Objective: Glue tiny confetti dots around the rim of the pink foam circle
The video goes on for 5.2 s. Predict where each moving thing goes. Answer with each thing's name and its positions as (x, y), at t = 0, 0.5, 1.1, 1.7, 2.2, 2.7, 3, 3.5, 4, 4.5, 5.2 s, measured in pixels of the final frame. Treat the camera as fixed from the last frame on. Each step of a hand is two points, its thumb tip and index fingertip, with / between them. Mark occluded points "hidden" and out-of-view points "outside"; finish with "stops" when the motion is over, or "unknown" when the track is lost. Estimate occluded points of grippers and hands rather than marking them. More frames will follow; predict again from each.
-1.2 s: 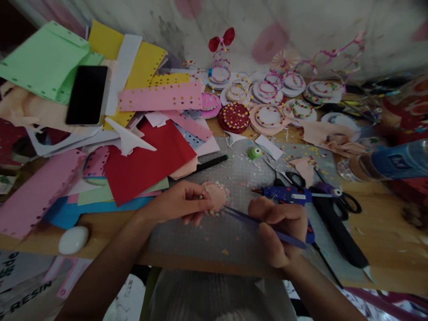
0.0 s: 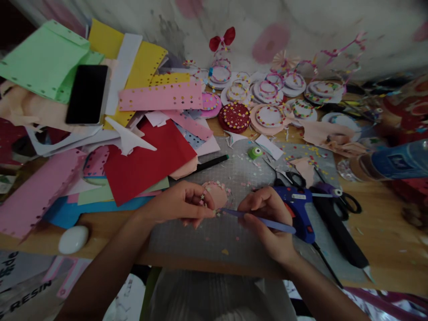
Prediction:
pink foam circle with confetti rim: (215, 196) (215, 196) (215, 197) (216, 198) (216, 198) (215, 199) (215, 199) (213, 201) (213, 201) (215, 205) (216, 206)
blue tweezers: (259, 220) (261, 222) (262, 218) (261, 220) (261, 222) (270, 217) (275, 214) (283, 220) (338, 273) outside (277, 248)
left hand: (217, 215)/(212, 215) (217, 215)/(212, 216) (217, 217)/(212, 215) (219, 220)/(212, 217) (217, 218)/(211, 217) (217, 213)/(211, 216) (214, 193)/(212, 214) (186, 194)/(186, 205) (174, 215)/(174, 228) (213, 223)/(197, 187) (216, 214)/(206, 182)
right hand: (245, 212)/(256, 213) (247, 211)/(262, 211) (251, 209)/(264, 208) (249, 211)/(266, 213) (246, 212)/(265, 215) (260, 209)/(276, 209) (267, 207)/(283, 210) (275, 214)/(291, 220) (329, 266)/(348, 276) outside (288, 265)/(278, 262)

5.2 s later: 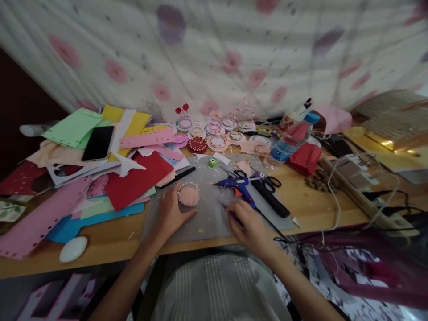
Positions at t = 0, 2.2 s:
pink foam circle with confetti rim: (189, 194) (170, 182)
blue tweezers: (231, 214) (195, 191)
left hand: (193, 207)/(182, 183) (104, 137)/(87, 136)
right hand: (232, 215)/(226, 214) (209, 137)/(206, 129)

